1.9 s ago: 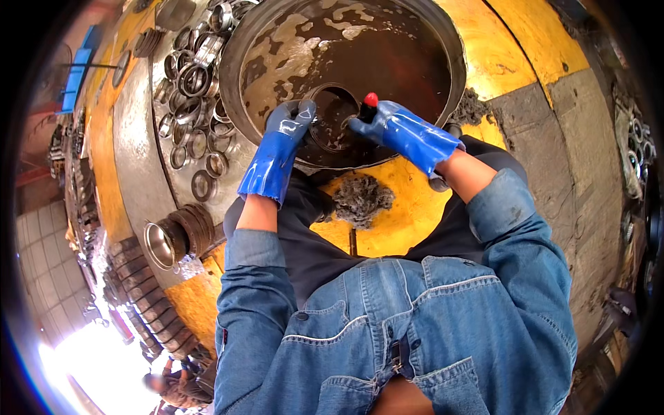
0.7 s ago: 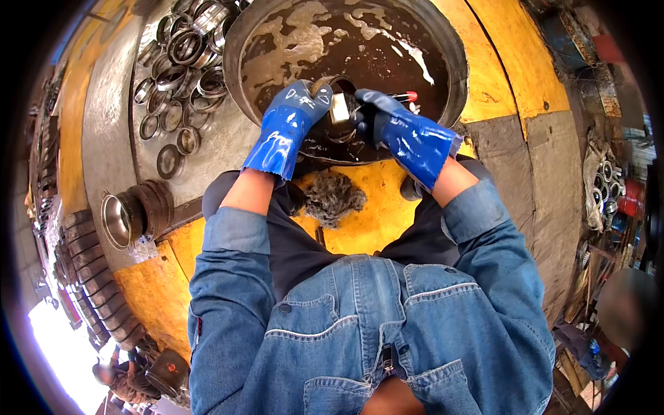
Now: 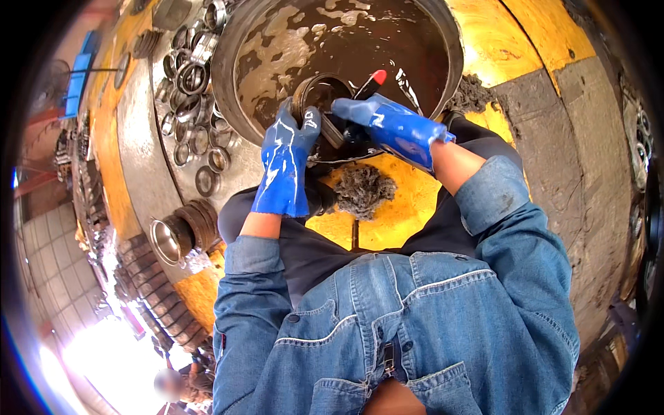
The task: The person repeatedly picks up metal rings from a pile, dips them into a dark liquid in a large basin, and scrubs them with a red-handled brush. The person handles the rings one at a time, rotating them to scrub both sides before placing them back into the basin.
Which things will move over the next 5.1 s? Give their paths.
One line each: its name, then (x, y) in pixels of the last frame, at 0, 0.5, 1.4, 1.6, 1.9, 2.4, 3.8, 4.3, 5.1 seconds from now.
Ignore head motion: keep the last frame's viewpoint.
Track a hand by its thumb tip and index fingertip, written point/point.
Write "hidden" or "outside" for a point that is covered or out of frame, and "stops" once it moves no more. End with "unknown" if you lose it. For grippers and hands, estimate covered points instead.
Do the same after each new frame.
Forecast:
black brush with red-tipped handle: (358, 101) (342, 115) (338, 115) (363, 97) (358, 100) (370, 94) (366, 91) (348, 100) (356, 98)
left hand: (317, 107)/(289, 102) (324, 84)/(304, 80) (320, 88)/(292, 83) (320, 108)/(285, 106) (311, 99)/(286, 98) (320, 111)/(287, 116) (321, 114)/(283, 109) (320, 102)/(290, 91) (315, 115)/(279, 105)
right hand: (340, 104)/(336, 121) (336, 122)/(344, 119) (334, 122)/(344, 122) (349, 106)/(347, 123) (346, 111)/(350, 122) (348, 103)/(347, 123) (350, 108)/(352, 124) (339, 114)/(347, 114) (346, 115)/(351, 125)

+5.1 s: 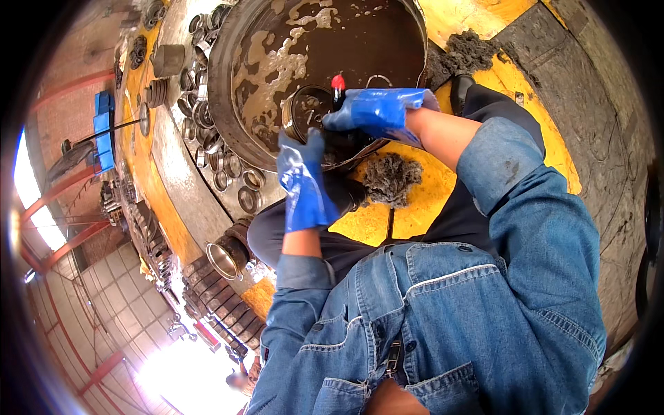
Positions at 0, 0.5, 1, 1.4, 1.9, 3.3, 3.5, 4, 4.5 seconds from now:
black brush with red-tipped handle: (338, 102) (332, 105) (365, 89) (378, 86) (397, 79) stops
large steel bearing ring: (312, 118) (320, 126) (307, 134) (316, 133) (323, 119) (304, 115) stops
left hand: (310, 127)/(278, 127) (304, 123)/(292, 125) (278, 145)/(289, 138) (293, 142)/(304, 137) (300, 125)/(315, 121) (283, 122)/(299, 116) stops
right hand: (331, 122)/(344, 128) (330, 105)/(334, 95) (356, 94)/(370, 89) (368, 88)/(386, 84) (380, 87)/(393, 81) (384, 87)/(402, 80) stops

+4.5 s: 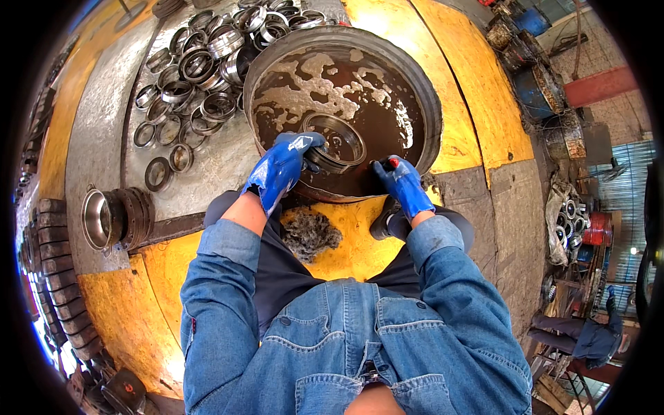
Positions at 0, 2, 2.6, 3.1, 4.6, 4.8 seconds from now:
black brush with red-tipped handle: (389, 164) (384, 168) (398, 142) (385, 138) (385, 129) (386, 128)
large steel bearing ring: (334, 143) (215, 27) hidden hidden hidden hidden
left hand: (312, 137)/(322, 141) (214, 49)/(222, 46) (319, 125)/(298, 107) (270, 123)/(267, 117) (301, 148)/(303, 137) (297, 148)/(303, 135)
right hand: (375, 165)/(385, 167) (375, 165)/(385, 170) (386, 134)/(384, 142) (376, 130)/(376, 138) (379, 124)/(378, 135) (380, 122)/(379, 134)

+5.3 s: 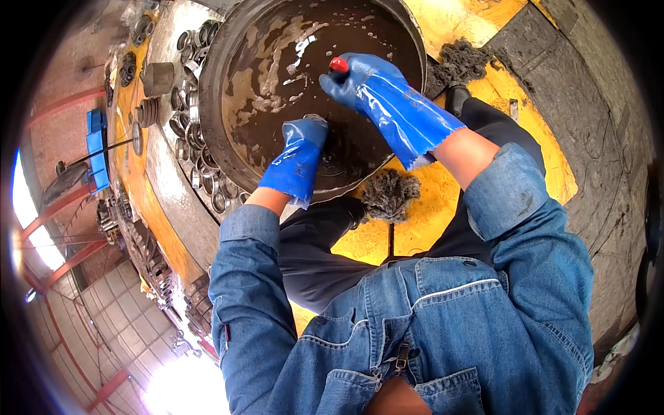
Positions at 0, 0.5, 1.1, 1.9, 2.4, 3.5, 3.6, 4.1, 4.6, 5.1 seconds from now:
black brush with red-tipped handle: (338, 73) (332, 76) (331, 77) (331, 72) (342, 87) (338, 84) (335, 81) (343, 103) (345, 114) (349, 115)
shiny wide steel bearing ring: hidden hidden hidden hidden (338, 152) (334, 152) (318, 147) (320, 141) stops
left hand: (316, 125)/(312, 128) (331, 124)/(326, 124) (313, 122)/(310, 123) (305, 140)/(303, 131) (313, 144)/(311, 135) (317, 153)/(308, 132) (305, 151)/(293, 133) (326, 147)/(302, 139) (331, 149)/(320, 138) (346, 139)/(337, 127)
right hand: (323, 78)/(342, 80) (319, 81)/(335, 79) (319, 86)/(334, 82) (322, 80)/(335, 78) (333, 100)/(346, 94) (337, 97)/(351, 94) (333, 96)/(348, 92) (330, 120)/(348, 126) (326, 124)/(326, 139) (326, 126)/(320, 137)

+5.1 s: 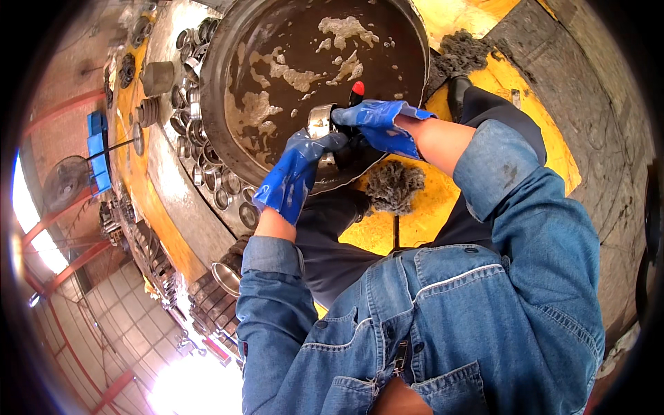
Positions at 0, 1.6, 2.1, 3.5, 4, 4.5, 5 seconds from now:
black brush with red-tipped handle: (354, 104) (349, 107) (373, 73) (365, 72) (316, 119) (320, 105) (330, 91)
left hand: (350, 129)/(341, 118) (343, 140)/(323, 134) (339, 138)/(313, 130) (331, 146)/(316, 115) (337, 151)/(324, 131) (336, 155)/(319, 129) (339, 153)/(318, 124)
right hand: (331, 115)/(325, 126) (336, 127)/(345, 124) (361, 85)/(370, 81) (351, 80)/(368, 75) (312, 132)/(313, 118) (308, 108)/(316, 99) (318, 93)/(331, 88)

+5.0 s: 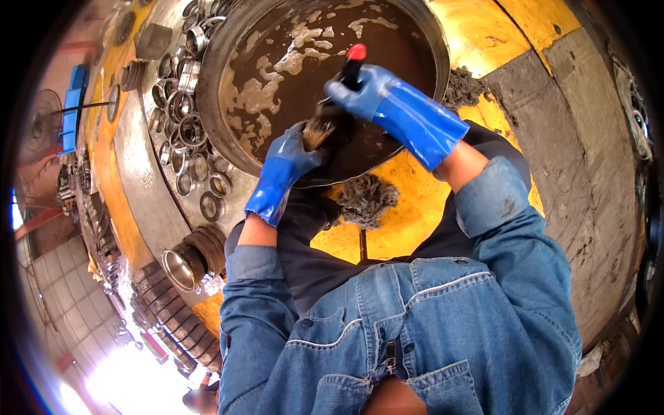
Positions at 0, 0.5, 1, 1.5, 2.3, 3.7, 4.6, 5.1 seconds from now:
black brush with red-tipped handle: (340, 91) (355, 81) (352, 88) (348, 98) (324, 97) (331, 93) (311, 124) (306, 114)
shiny wide steel bearing ring: (325, 135) (333, 119) (321, 129) (318, 129) (314, 134) (312, 134) (300, 149) (296, 146)
left hand: (328, 155)/(311, 124) (332, 125)/(318, 105) (319, 150)/(307, 126) (321, 153)/(301, 122) (325, 152)/(308, 124) (318, 148)/(300, 121) (316, 154)/(299, 130) (317, 153)/(297, 126)
right hand: (330, 89)/(340, 89) (347, 86)/(358, 87) (338, 88)/(349, 85) (333, 102)/(333, 95) (312, 100)/(325, 100) (322, 95)/(336, 94) (297, 131)/(300, 116) (294, 119)/(303, 110)

